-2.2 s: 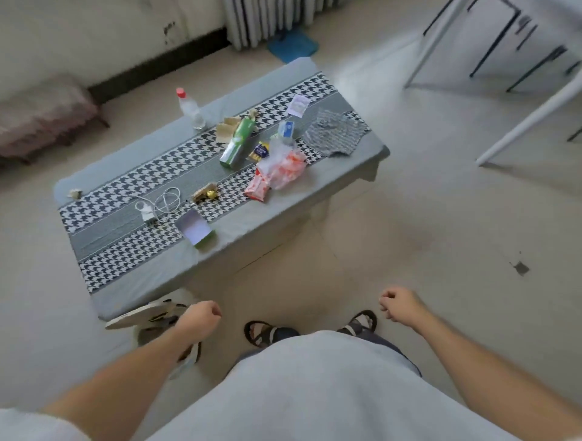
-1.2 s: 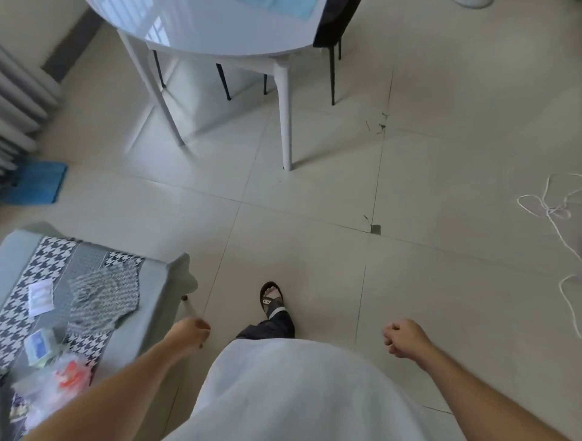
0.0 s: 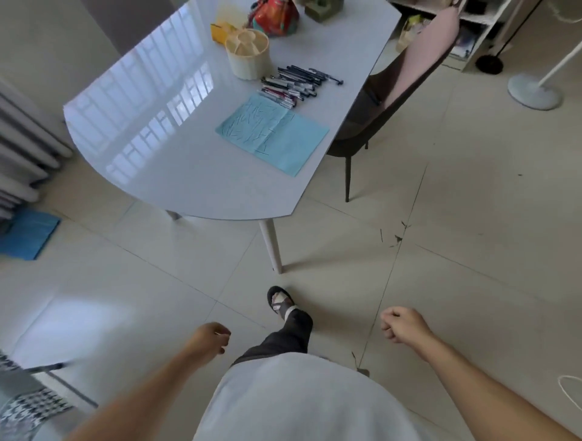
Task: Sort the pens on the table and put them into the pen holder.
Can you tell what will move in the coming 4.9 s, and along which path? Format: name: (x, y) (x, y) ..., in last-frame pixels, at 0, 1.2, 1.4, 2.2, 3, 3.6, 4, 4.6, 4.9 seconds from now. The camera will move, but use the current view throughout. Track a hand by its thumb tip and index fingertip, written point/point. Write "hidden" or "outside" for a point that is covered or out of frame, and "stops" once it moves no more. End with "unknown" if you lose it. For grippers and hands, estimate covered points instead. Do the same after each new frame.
round beige pen holder: (248, 54) (248, 54) (248, 54) (270, 56) (295, 102) (336, 84) stops
bunch of grey pens: hidden (275, 97) (275, 97) (275, 97) (275, 97) (275, 97) (267, 93) (264, 96) (270, 80)
left hand: (224, 340)/(228, 340) (233, 178)/(236, 176) (234, 178)/(237, 177) (241, 153)/(244, 149) (280, 105)/(275, 103) (279, 93)/(275, 98) (273, 103)/(275, 106) (269, 103)/(270, 107) (278, 85)/(277, 92)
right hand: (389, 323)/(384, 326) (286, 76)/(284, 80) (271, 50)/(272, 56) (293, 54)/(292, 61) (316, 89)/(308, 89) (356, 79)/(349, 79) stops

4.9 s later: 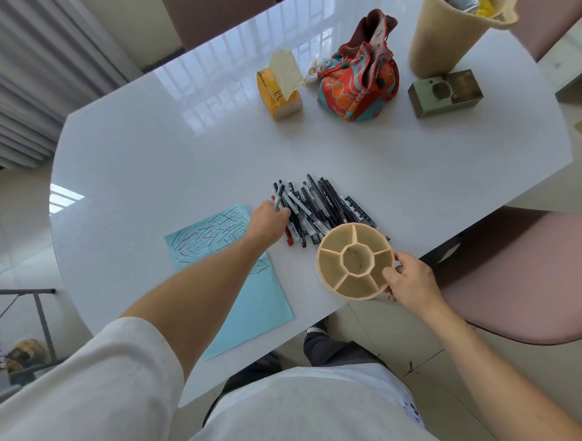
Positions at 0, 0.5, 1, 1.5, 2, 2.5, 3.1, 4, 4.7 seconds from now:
bunch of grey pens: (278, 197) (270, 199) (263, 208) (265, 207) (269, 207) (260, 201) (295, 187) (282, 197) (276, 197)
left hand: (284, 209)/(279, 217) (281, 219)/(280, 223) (271, 225)/(270, 226) (266, 221)/(270, 219) (263, 206)/(273, 214) (265, 211)/(269, 214) (314, 201)/(298, 214) (295, 211)/(293, 214) (298, 207)/(292, 212)

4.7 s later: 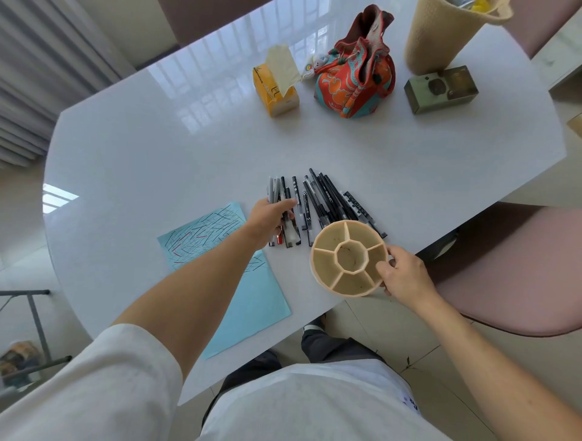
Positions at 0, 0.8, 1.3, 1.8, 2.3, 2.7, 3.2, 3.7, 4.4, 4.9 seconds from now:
round beige pen holder: (349, 257) (344, 256) (328, 257) (328, 255) (334, 256) (333, 258) (332, 258) (332, 258) (331, 257) (324, 258)
bunch of grey pens: (274, 193) (268, 193) (295, 205) (291, 241) (295, 258) stops
bunch of black-and-white patterned pens: (299, 209) (299, 209) (299, 209) (299, 209) (299, 209) (299, 209) (295, 198) (289, 193) (308, 182) (278, 176)
left hand: (295, 203)/(290, 208) (272, 200)/(274, 210) (312, 207)/(317, 204) (308, 256)/(301, 231) (264, 214)/(262, 209) (258, 222)/(254, 221) (289, 211)/(290, 218) (292, 203)/(283, 212) (302, 202)/(293, 207) (277, 176)/(279, 182)
right hand: (382, 266)/(372, 259) (376, 263)/(369, 254) (360, 263)/(355, 254) (359, 242)/(356, 235) (366, 251)/(358, 241) (367, 256)/(360, 255) (367, 254)/(360, 256) (367, 254)/(361, 255) (367, 252)/(360, 250) (353, 235)/(350, 237)

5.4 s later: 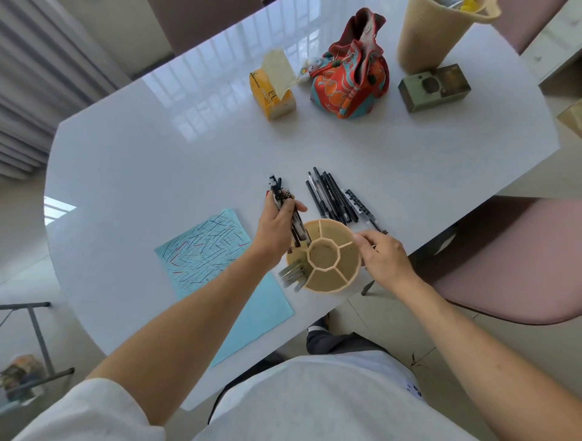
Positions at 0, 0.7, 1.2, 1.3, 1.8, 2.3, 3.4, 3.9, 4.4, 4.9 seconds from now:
bunch of black-and-white patterned pens: (287, 207) (294, 226) (299, 235) stops
bunch of black pens with white ends: (274, 197) (274, 197) (274, 197) (274, 197) (276, 193) (285, 193) (299, 191) (296, 186) (301, 223) (307, 253)
left hand: (288, 200)/(294, 202) (299, 217)/(297, 210) (258, 211)/(264, 207) (267, 208)/(270, 207) (278, 204)/(268, 208) (284, 214)/(280, 212) (293, 197)/(288, 200) (296, 189)/(296, 191) (305, 227)/(301, 226) (257, 214)/(253, 211)
right hand: (355, 234)/(350, 243) (350, 234)/(345, 237) (365, 253)/(356, 242) (368, 254)/(360, 243) (369, 253)/(360, 246) (368, 251)/(360, 246) (360, 246)/(363, 232) (357, 235)/(351, 232) (356, 233)/(349, 231) (349, 227)/(346, 226)

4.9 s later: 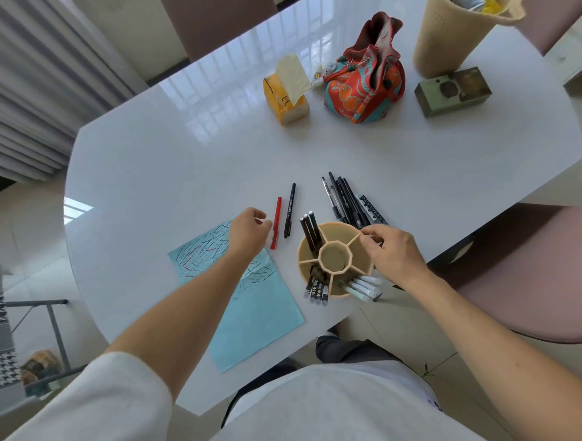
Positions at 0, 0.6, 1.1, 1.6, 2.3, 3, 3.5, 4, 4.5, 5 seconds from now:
red pen: (276, 223) (277, 192) (315, 227) (325, 260) stops
bunch of solid black pens: (349, 201) (349, 201) (349, 201) (349, 201) (349, 201) (349, 201) (349, 201) (343, 188) (344, 188) (316, 187)
left hand: (269, 220)/(265, 217) (279, 197)/(274, 191) (320, 226)/(317, 225) (290, 211)/(280, 205) (292, 207)/(293, 207) (340, 196)/(327, 204) (323, 201)/(312, 199) (337, 187)/(339, 194) (352, 192)/(341, 196) (324, 185)/(337, 184)
right hand: (363, 235)/(360, 234) (367, 238)/(365, 232) (363, 237)/(362, 235) (361, 235)/(359, 234) (367, 262)/(364, 254) (378, 275)/(374, 264) (377, 266)/(372, 260) (377, 268)/(374, 264) (377, 265)/(372, 262) (377, 264)/(371, 257)

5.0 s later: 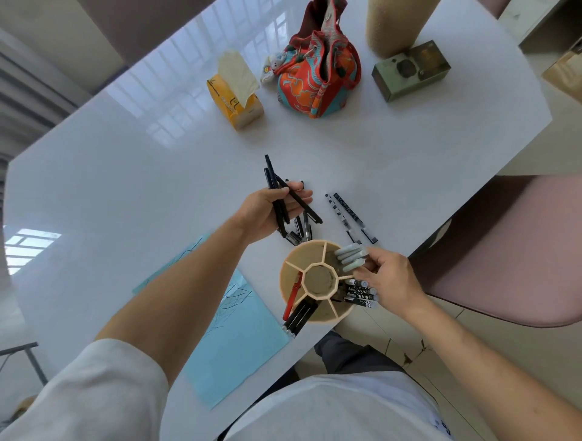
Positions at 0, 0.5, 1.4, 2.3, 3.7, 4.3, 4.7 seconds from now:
bunch of solid black pens: (281, 195) (264, 196) (270, 210) (292, 265) stops
pair of clear pens with black grips: (295, 233) (295, 233) (295, 233) (295, 233) (260, 206) (306, 258) (317, 272)
left hand: (288, 192)/(302, 189) (275, 193)/(277, 196) (283, 211)/(282, 203) (292, 246)/(291, 234) (263, 200)/(262, 200) (315, 268)/(311, 262) (297, 197)/(294, 205)
right hand: (354, 271)/(347, 265) (354, 271)/(347, 266) (344, 256)/(343, 253) (340, 255)/(339, 256) (345, 259)/(340, 263) stops

